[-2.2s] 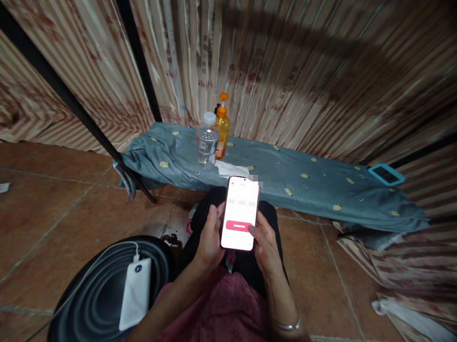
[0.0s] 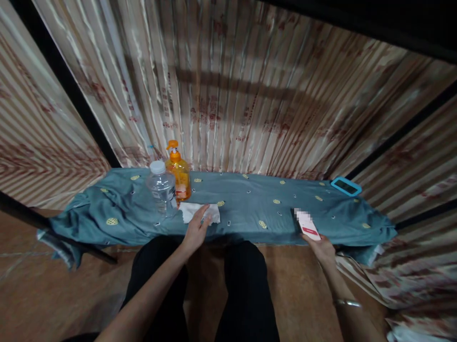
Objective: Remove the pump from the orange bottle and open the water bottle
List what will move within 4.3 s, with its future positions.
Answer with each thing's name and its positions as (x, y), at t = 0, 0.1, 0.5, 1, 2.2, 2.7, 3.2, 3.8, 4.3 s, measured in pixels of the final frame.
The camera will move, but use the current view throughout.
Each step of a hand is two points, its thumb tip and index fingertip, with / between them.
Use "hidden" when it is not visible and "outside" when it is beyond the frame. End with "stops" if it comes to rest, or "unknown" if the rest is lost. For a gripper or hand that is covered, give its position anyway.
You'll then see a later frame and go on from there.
smartphone with lit screen: (307, 224) (307, 223) (304, 215) (301, 205) stops
white tissue: (199, 213) (200, 213) (202, 214) (212, 215) (218, 214) stops
orange soap bottle: (180, 179) (180, 179) (180, 179) (180, 179) (208, 174) (220, 180) (215, 195) stops
orange pump with tube: (174, 150) (174, 150) (174, 150) (174, 150) (215, 142) (227, 146) (221, 164) (215, 163) (217, 165)
left hand: (210, 215)/(211, 205) (209, 212)/(212, 204) (207, 211)/(213, 206) (220, 211)/(224, 202) (206, 211)/(211, 208) (216, 205)/(205, 185) (220, 210)/(213, 195) stops

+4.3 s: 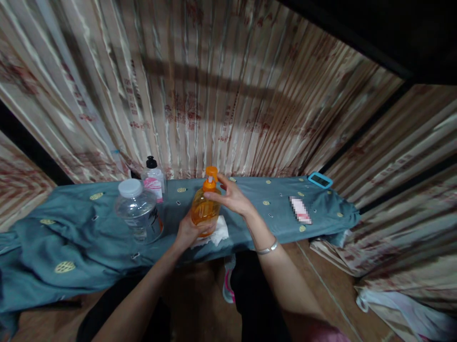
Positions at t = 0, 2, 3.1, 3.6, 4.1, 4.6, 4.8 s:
orange pump with tube: (211, 180) (235, 143) (279, 203) (265, 208) stops
right hand: (202, 192)/(207, 179) (223, 158)/(227, 151) (275, 206)/(278, 211) (264, 209)/(271, 201) (194, 194)/(195, 180) (92, 203)/(137, 187) (98, 200)/(136, 187)

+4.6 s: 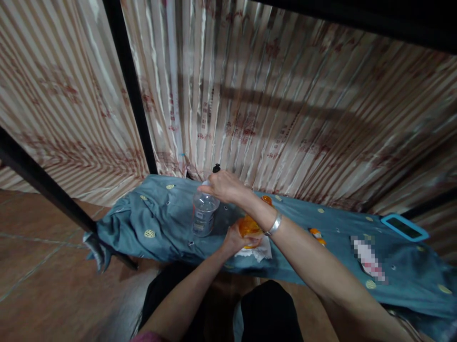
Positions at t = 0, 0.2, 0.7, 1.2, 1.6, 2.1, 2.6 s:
white bottle cap: (206, 185) (206, 185) (205, 185) (205, 185) (205, 185) (289, 231) (282, 242)
left hand: (257, 241)/(250, 223) (257, 241)/(249, 220) (251, 241)/(242, 220) (215, 211)/(192, 188) (214, 207)/(198, 189) (215, 206)/(199, 188) (214, 211)/(195, 194)
right hand: (191, 190)/(210, 185) (193, 189)/(210, 185) (198, 188)/(209, 181) (197, 188)/(208, 183) (205, 194)/(206, 190) (284, 232)/(285, 224) (277, 244)/(287, 236)

